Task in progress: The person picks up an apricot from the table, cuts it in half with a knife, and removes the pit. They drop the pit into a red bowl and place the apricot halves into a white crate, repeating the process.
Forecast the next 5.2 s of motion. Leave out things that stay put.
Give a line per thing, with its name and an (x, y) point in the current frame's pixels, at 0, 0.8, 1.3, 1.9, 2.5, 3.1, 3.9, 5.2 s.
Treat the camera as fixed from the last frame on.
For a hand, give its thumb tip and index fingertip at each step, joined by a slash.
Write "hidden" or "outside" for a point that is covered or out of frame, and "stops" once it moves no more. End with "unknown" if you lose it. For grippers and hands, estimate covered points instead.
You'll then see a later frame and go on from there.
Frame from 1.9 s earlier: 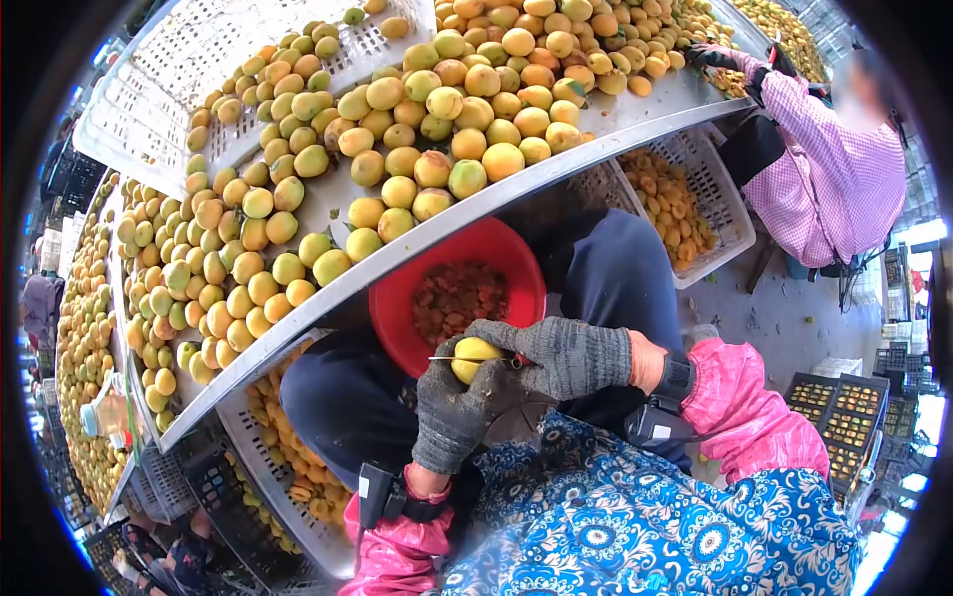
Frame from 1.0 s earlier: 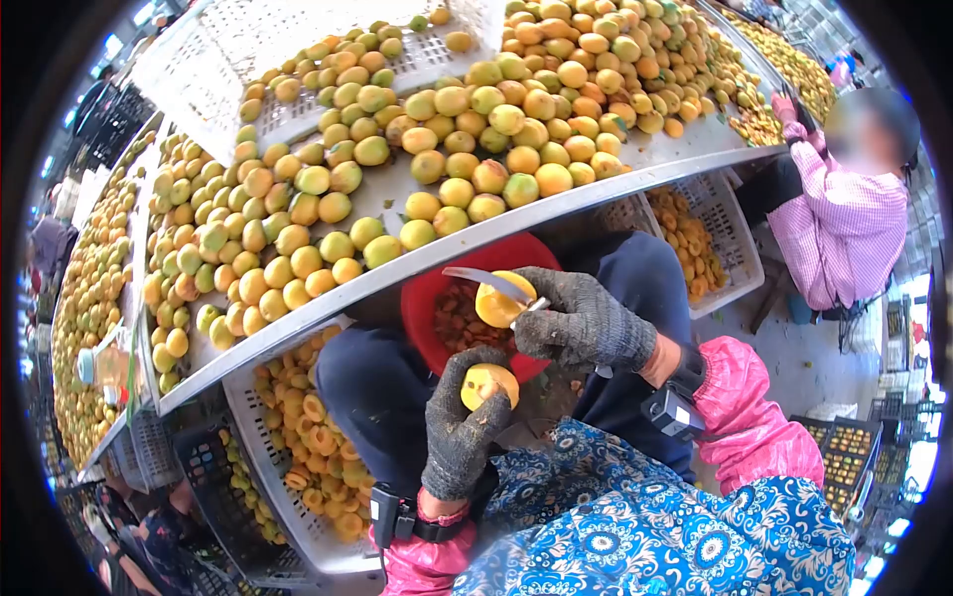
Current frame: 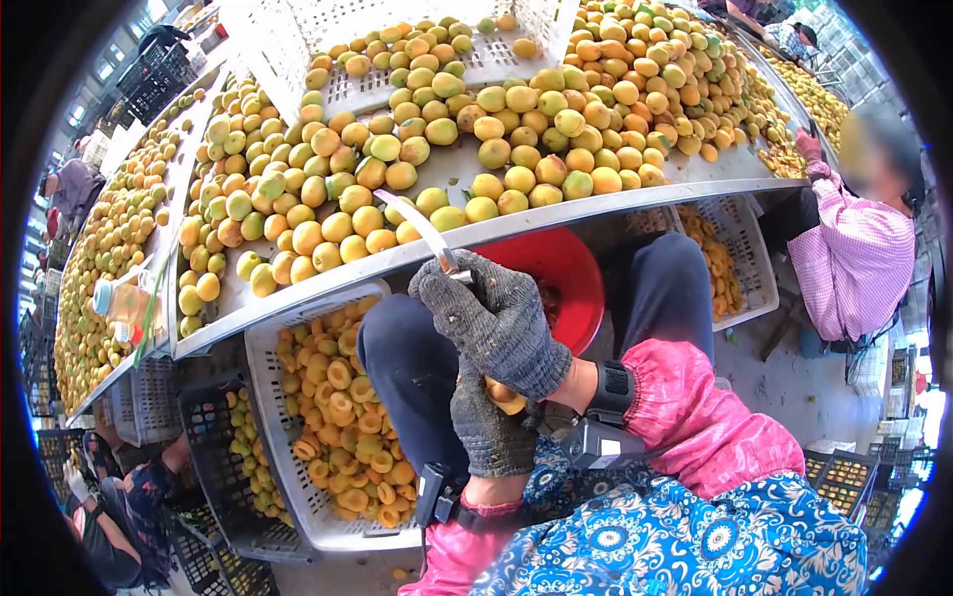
curved knife: (450, 265) (524, 194) (562, 187) (553, 223) (571, 259) (619, 212) (627, 251) (632, 304)
yellow apricot: (505, 395) (540, 332) (567, 306) (530, 272) hidden hidden hidden hidden
yellow-orange apricot: (488, 128) (488, 128) (488, 128) (488, 128) (488, 128) (491, 129) (585, 227) (603, 291)
left hand: (522, 373)/(487, 345) (523, 301)/(528, 296) (543, 277)/(548, 292) (487, 249)/(515, 236) (349, 315)/(342, 303) (513, 162)/(509, 136) (598, 212)/(593, 212) (611, 311)/(614, 264)
right hand: (429, 276)/(422, 277) (514, 193)/(501, 215) (550, 180)/(537, 205) (533, 238)/(537, 243) (562, 280)/(560, 276) (617, 220)/(609, 226) (620, 264)/(610, 223) (628, 323)/(611, 282)

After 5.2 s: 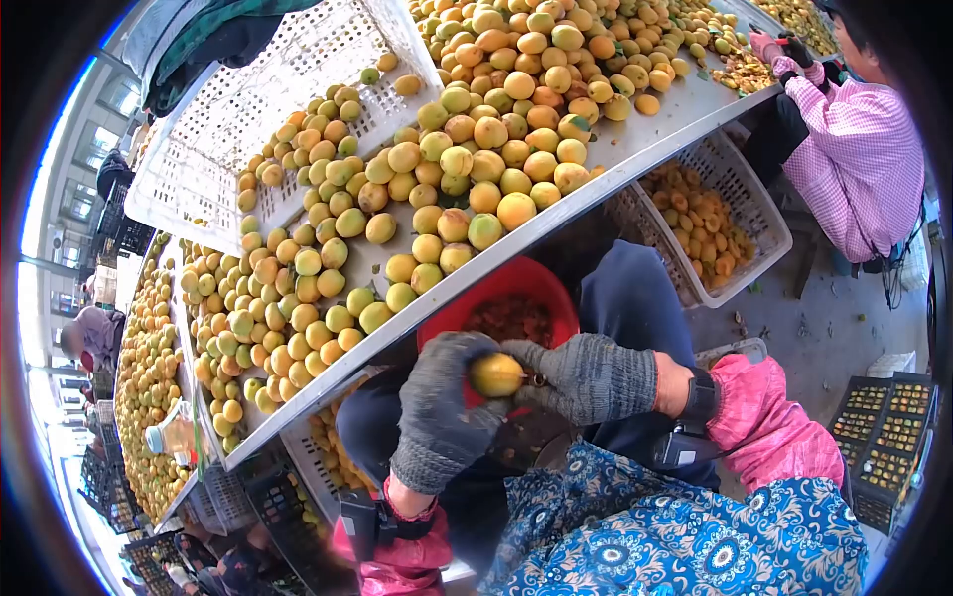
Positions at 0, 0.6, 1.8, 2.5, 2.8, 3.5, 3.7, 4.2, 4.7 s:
curved knife: (533, 378) (515, 378) (465, 463) (428, 336) (444, 301) (409, 290) (452, 331) (485, 329) (488, 363)
yellow-orange apricot: (496, 375) (486, 370) (434, 441) (474, 459) (496, 440) (485, 406) (459, 408) (449, 425) (473, 417)
left hand: (504, 397)/(487, 354) (519, 374)/(492, 354) (411, 424)/(445, 400) (435, 432)/(477, 419) (477, 403)/(495, 398) (441, 373)/(485, 363) (415, 381)/(469, 381) (440, 416)/(464, 388) (521, 424)/(469, 375)
right hand: (524, 407)/(509, 357) (517, 405)/(491, 334) (470, 485)/(431, 438) (396, 353)/(397, 338) (425, 302)/(421, 321) (388, 324)/(384, 321) (440, 369)/(429, 351) (454, 367)/(462, 346) (468, 409)/(474, 402)

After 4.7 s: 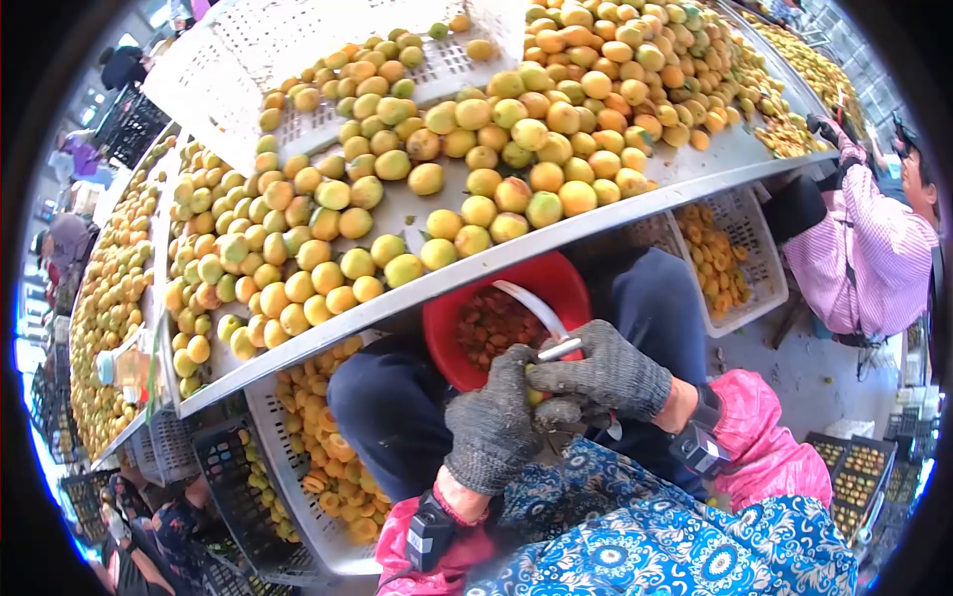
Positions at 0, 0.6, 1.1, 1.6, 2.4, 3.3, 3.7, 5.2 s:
curved knife: (560, 338) (528, 313) (517, 330) (490, 301) (568, 368) (562, 389) (553, 374) (566, 425)
yellow-orange apricot: (536, 393) (272, 418) hidden hidden hidden hidden hidden hidden
yellow-green apricot: (231, 328) (231, 328) (228, 325) (190, 305) (535, 354) (520, 389) (514, 367) (532, 414)
left hand: (569, 410)/(525, 350) (278, 413)/(276, 393) (220, 323)/(215, 324) (197, 304)/(201, 298) (536, 367)/(522, 323) (547, 409)/(520, 362) (530, 390)/(497, 339) (538, 404)/(531, 389)
right hand: (534, 384)/(529, 379) (502, 358)/(506, 350) (517, 348)/(525, 330) (493, 324)/(490, 313) (561, 392)/(547, 351) (570, 420)/(563, 388) (550, 411)/(538, 346) (551, 452)/(524, 389)

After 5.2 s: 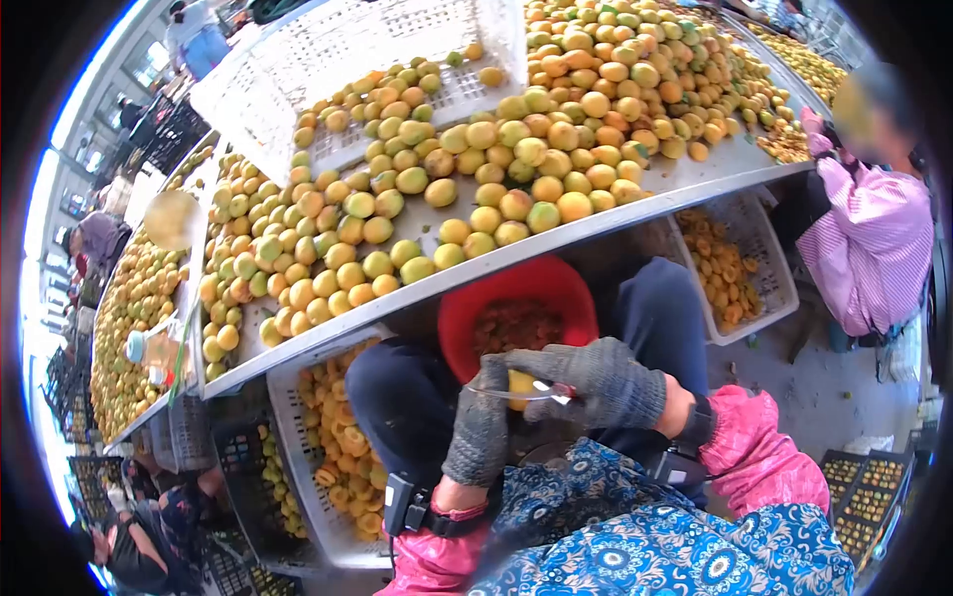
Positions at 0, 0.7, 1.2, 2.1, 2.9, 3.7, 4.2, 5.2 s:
curved knife: (545, 395) (495, 380) (452, 358) (444, 349) (486, 356) (469, 349) (506, 290) (527, 319)
yellow-green apricot: (518, 389) (499, 370) (467, 347) (462, 343) (471, 356) (458, 356) (485, 319) (524, 331)
left hand: (523, 379)/(521, 370) (478, 324)/(522, 357) (459, 322)/(484, 325) (473, 338)/(459, 322) (453, 340)/(471, 340) (441, 352)/(463, 362) (441, 343)/(475, 334) (500, 336)/(490, 309)
right hand: (531, 420)/(507, 360) (486, 396)/(470, 350) (434, 377)/(438, 340) (427, 368)/(426, 342) (470, 374)/(461, 334) (445, 364)/(447, 341) (500, 292)/(472, 322) (511, 346)/(509, 326)

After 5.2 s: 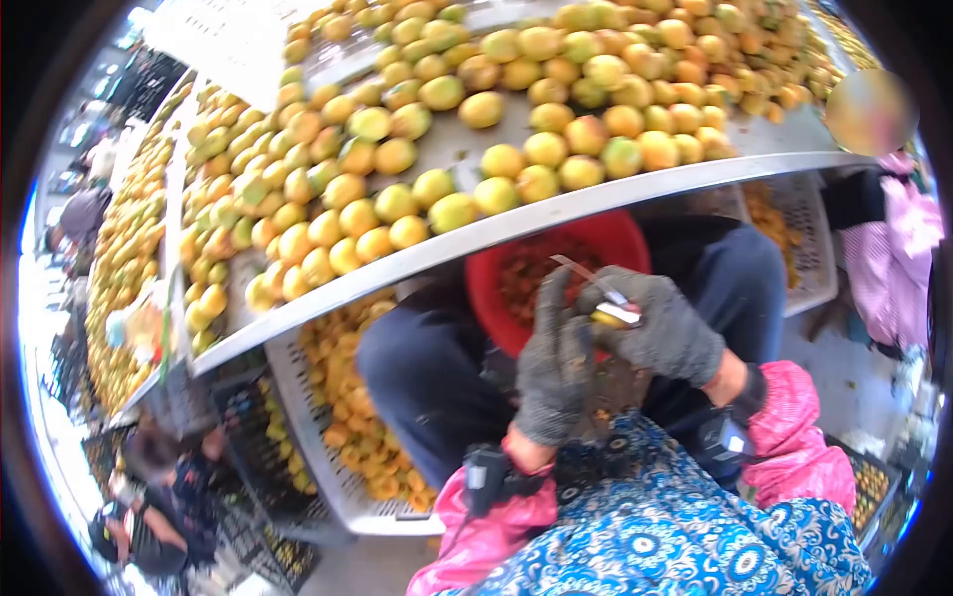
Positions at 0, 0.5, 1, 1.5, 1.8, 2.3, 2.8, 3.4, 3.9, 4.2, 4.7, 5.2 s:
curved knife: (614, 301) (662, 276) (655, 288) (712, 290) (702, 274) (653, 339) (685, 317) (743, 292) (647, 305) (663, 266) (657, 247) (655, 243)
yellow-green apricot: (608, 316) (630, 302) (635, 312) (661, 331) (663, 326) (606, 390) (587, 370) (621, 404) (616, 399) (622, 394) (614, 377) (616, 369)
apricot half: hidden hidden hidden (561, 357) (387, 456) hidden hidden hidden hidden hidden hidden hidden
left hand: (576, 320)/(558, 278) (625, 296)/(597, 254) (599, 297)/(592, 269) (512, 304)/(579, 306) (331, 438)/(375, 414) (522, 362)/(582, 321) (517, 349)/(587, 325) (584, 355)/(633, 362) (613, 366)/(620, 346) (647, 391)/(630, 346) (614, 358)/(601, 327) (596, 328)/(598, 327)
right hand: (589, 336)/(587, 308) (619, 311)/(617, 287) (613, 326)/(610, 312) (657, 325)/(645, 307) (668, 286)/(640, 298) (613, 361)/(588, 338) (636, 336)/(631, 283) (700, 288)/(669, 310) (597, 345)/(594, 336) (631, 281)/(614, 278) (623, 250)/(607, 256) (620, 237)/(607, 267)

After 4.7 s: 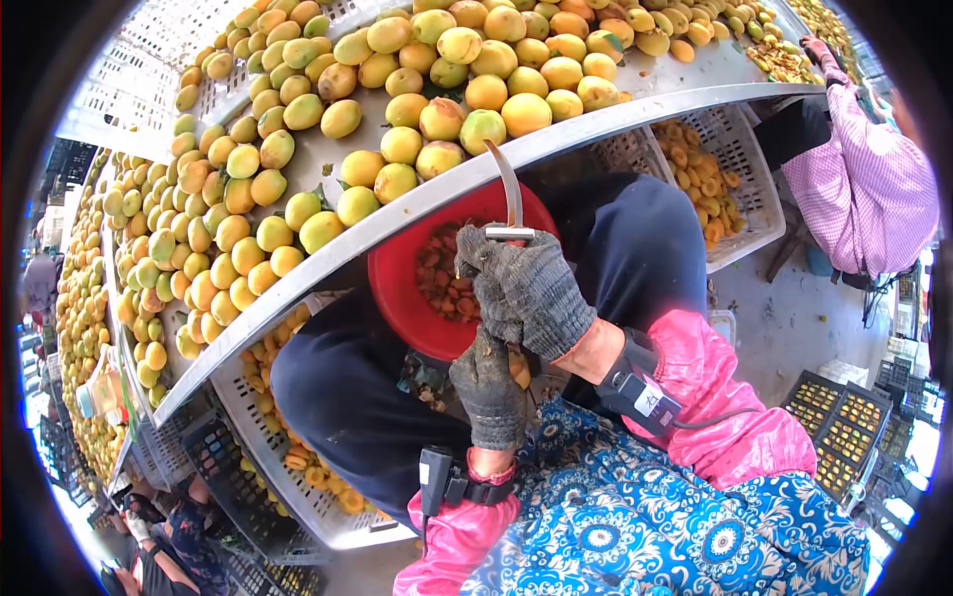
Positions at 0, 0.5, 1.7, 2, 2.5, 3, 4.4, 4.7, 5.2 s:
curved knife: (514, 223) (512, 220) (498, 268) (487, 285) (455, 251) (350, 267) (243, 537) (249, 548) (257, 549)
yellow apricot: (226, 271) (226, 271) (226, 271) (226, 271) (224, 270) (202, 302) (266, 533) (276, 532) (276, 544)
left hand: (515, 346)/(492, 317) (474, 322)/(484, 318) (229, 444)/(216, 425) (187, 352)/(167, 338) (224, 279)/(211, 246) (176, 318)/(189, 283) (255, 571)/(254, 523) (268, 569)/(270, 527) (263, 572)/(265, 539)
right hand: (470, 238)/(458, 247) (469, 222)/(461, 258) (506, 305)/(508, 281) (485, 311)/(486, 301) (459, 283)/(456, 273) (348, 291)/(348, 280) (269, 568)/(247, 533) (275, 574)/(244, 540) (284, 573)/(244, 540)

